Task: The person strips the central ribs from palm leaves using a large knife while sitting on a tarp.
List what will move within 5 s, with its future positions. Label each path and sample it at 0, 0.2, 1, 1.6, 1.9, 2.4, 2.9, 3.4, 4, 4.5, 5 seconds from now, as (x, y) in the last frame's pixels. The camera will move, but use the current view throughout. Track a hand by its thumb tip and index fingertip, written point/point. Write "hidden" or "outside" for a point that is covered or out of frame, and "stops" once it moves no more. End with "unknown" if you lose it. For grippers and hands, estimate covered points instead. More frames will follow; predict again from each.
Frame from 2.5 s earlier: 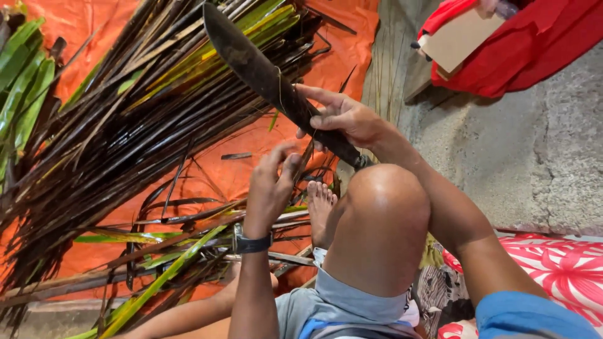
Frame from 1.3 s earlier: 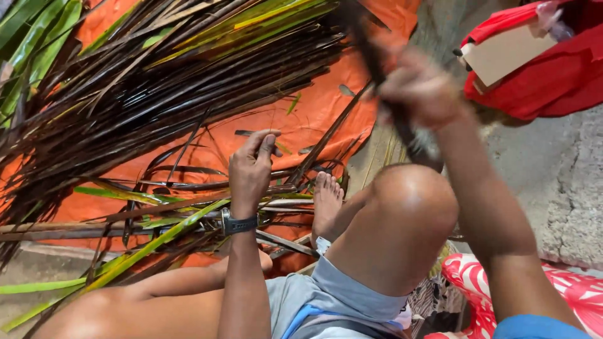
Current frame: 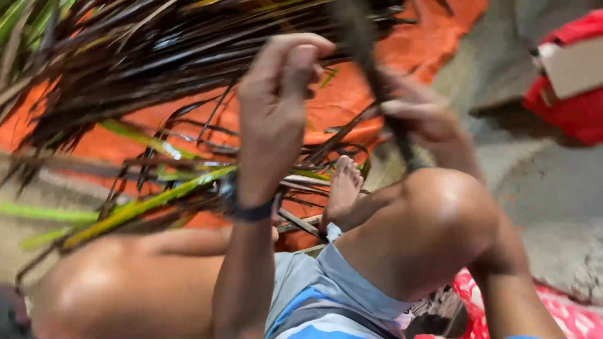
large dark machete: (375, 80) (336, 81) (339, 67) (376, 55) (375, 59) (323, 95) (336, 83) (316, 114) (320, 126) (323, 108) (320, 104)
thin yellowish palm rib: (260, 25) outside (293, 63) (313, 79) (319, 91) (328, 110) (324, 119) (316, 122) stops
left hand: (308, 48)/(331, 51) (306, 37)/(325, 40) (293, 84)/(303, 77) (240, 103)/(245, 99) (262, 105)/(285, 128) (310, 112)/(316, 116) (307, 126)/(313, 121) (304, 125)/(316, 132) (302, 134)/(310, 133) (308, 127)/(318, 125) (304, 125)/(312, 123)
right hand: (386, 113)/(372, 72) (356, 118)/(329, 100) (353, 99)/(342, 70) (378, 77)/(378, 41) (379, 84)/(372, 48) (334, 118)/(327, 82) (347, 110)/(339, 77) (333, 135)/(323, 96) (334, 139)/(318, 107) (337, 129)/(330, 97) (336, 125)/(329, 92)

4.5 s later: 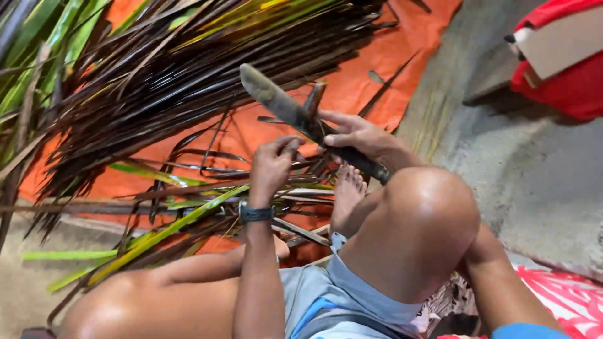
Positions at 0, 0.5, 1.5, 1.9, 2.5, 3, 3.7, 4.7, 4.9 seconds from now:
large dark machete: (309, 124) (305, 122) (338, 82) (305, 134) (308, 128) (321, 106) (344, 103) (358, 140) (380, 145)
thin yellowish palm rib: (309, 139) (308, 137) (318, 120) (319, 123) (319, 127) (319, 130) (324, 132) (271, 47) (298, 28)
left hand: (297, 145)/(306, 141) (291, 144)/(299, 141) (290, 147)/(298, 144) (293, 144)/(302, 144) (298, 144)/(304, 139) (298, 147)/(307, 146) (284, 159)/(295, 158) (350, 136)/(349, 132) (360, 139)/(354, 131)
right hand: (325, 143)/(315, 113) (323, 139)/(312, 108) (344, 101)/(340, 64) (321, 151)/(303, 119) (327, 147)/(311, 113) (336, 129)/(326, 94) (349, 121)/(341, 92) (359, 159)/(353, 151) (379, 157)/(379, 146)

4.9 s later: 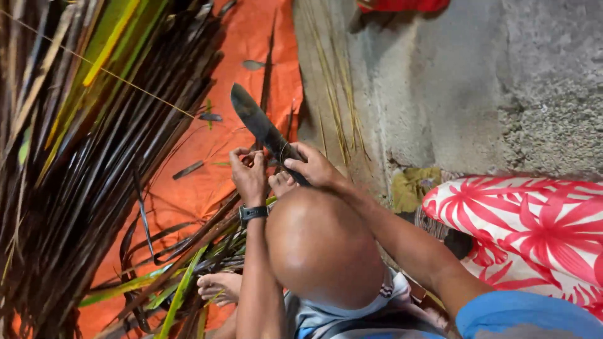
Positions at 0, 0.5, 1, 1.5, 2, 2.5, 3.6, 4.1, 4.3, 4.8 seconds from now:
large dark machete: (281, 149) (274, 141) (279, 133) (274, 152) (257, 166) (252, 158) (210, 164) (203, 164) (198, 145) (206, 202)
thin yellowish palm rib: (132, 85) (319, 109) (319, 109) (319, 109) (319, 109) hidden hidden hidden hidden hidden
bunch of stripped palm leaf scraps: (200, 252) (200, 252) (200, 252) (195, 269) (181, 292) stops
long tan-brown palm leaf: hidden hidden hidden hidden hidden hidden (136, 160) (177, 126) (182, 115) (175, 155)
left hand: (259, 156)/(248, 153) (312, 142)/(307, 136) (281, 134)/(262, 131) (244, 200)/(247, 195) (205, 236)/(208, 243) (171, 135)/(182, 138) (159, 185)/(158, 178) (221, 198)/(223, 194) (227, 210)/(237, 208) (198, 218)/(215, 221)
right hand: (285, 162)/(282, 148) (284, 150)/(278, 142) (281, 141)/(275, 132) (278, 163)/(275, 153) (262, 174)/(256, 166) (255, 166)/(256, 161) (216, 172)/(207, 152) (206, 167)/(193, 154) (198, 148)/(183, 134) (218, 205)/(202, 187)

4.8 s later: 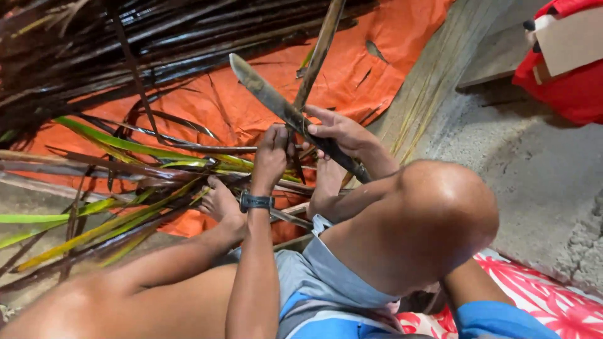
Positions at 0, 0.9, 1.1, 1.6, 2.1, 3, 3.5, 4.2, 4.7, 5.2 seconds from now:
large dark machete: (297, 120) (324, 94) (348, 64) (384, 29) (371, 34) (358, 48) (334, 85) (301, 95) (303, 108) (305, 116)
long tan-brown palm leaf: (316, 61) (355, 10) outside outside outside outside outside outside outside outside
left hand: (283, 127)/(293, 141) (312, 96)/(324, 93) (341, 64)/(354, 55) (379, 18)/(393, 22) (359, 29)/(371, 16) (351, 44)/(366, 42) (312, 74)/(322, 66) (288, 98)/(297, 97) (287, 124)/(301, 112) (295, 124)/(298, 126)
right hand: (309, 130)/(301, 105) (335, 106)/(326, 81) (360, 80)/(355, 51) (394, 41)/(392, 10) (387, 49)/(380, 16) (375, 61)/(364, 29) (349, 91)/(330, 64) (313, 99)/(296, 75) (317, 114)/(297, 94) (316, 120)/(297, 105)

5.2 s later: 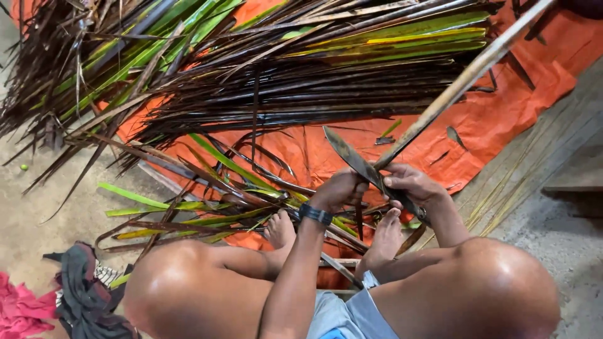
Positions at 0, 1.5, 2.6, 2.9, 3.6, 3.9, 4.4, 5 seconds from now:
large dark machete: (375, 177) (373, 177) (393, 160) (395, 160) (391, 157) (393, 158) (398, 154) (449, 137)
long tan-brown palm leaf: (450, 94) (433, 95) (454, 105) (450, 108) (453, 101) (458, 100) (464, 96) (459, 105)
left hand: (366, 181)/(369, 184) (358, 190)/(355, 188) (387, 172)/(387, 167) (380, 177)/(380, 172) (378, 171)/(378, 174) (377, 169)/(378, 175) (388, 161)/(391, 166) (365, 170)/(370, 179)
right hand: (384, 182)/(370, 166) (387, 181)/(377, 160) (404, 167)/(399, 144) (406, 166)/(399, 143) (405, 166)/(400, 143) (405, 166)/(400, 144) (408, 163)/(404, 141) (450, 137)/(458, 119)

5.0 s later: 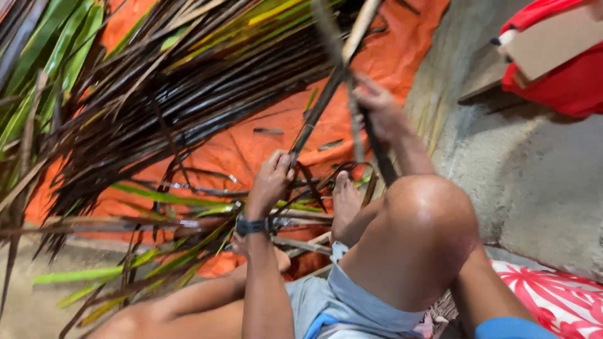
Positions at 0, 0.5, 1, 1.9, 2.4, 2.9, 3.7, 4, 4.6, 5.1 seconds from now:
large dark machete: (353, 94) (324, 136) (316, 150) (323, 119) (327, 120) (341, 106) (315, 140) (338, 105) (362, 83) (353, 98)
long tan-brown palm leaf: (346, 61) (350, 62) (355, 57) (348, 82) (350, 85) (358, 65) (339, 69) (360, 54) (383, 39) (375, 47)
left hand: (288, 158)/(297, 165) (300, 147)/(308, 156) (304, 151)/(309, 158) (304, 143)/(315, 148) (299, 152)/(313, 156) (310, 178)/(315, 174) (303, 146)/(310, 148) (319, 134)/(323, 133) (342, 111)/(347, 112) (328, 134)/(333, 133)
right hand: (354, 94)/(355, 74) (328, 141)/(321, 130) (326, 157)/(312, 140) (333, 131)/(332, 124) (337, 130)/(330, 118) (344, 114)/(340, 97) (325, 142)/(311, 120) (346, 118)/(339, 101) (368, 94)/(364, 81) (358, 108)/(355, 96)

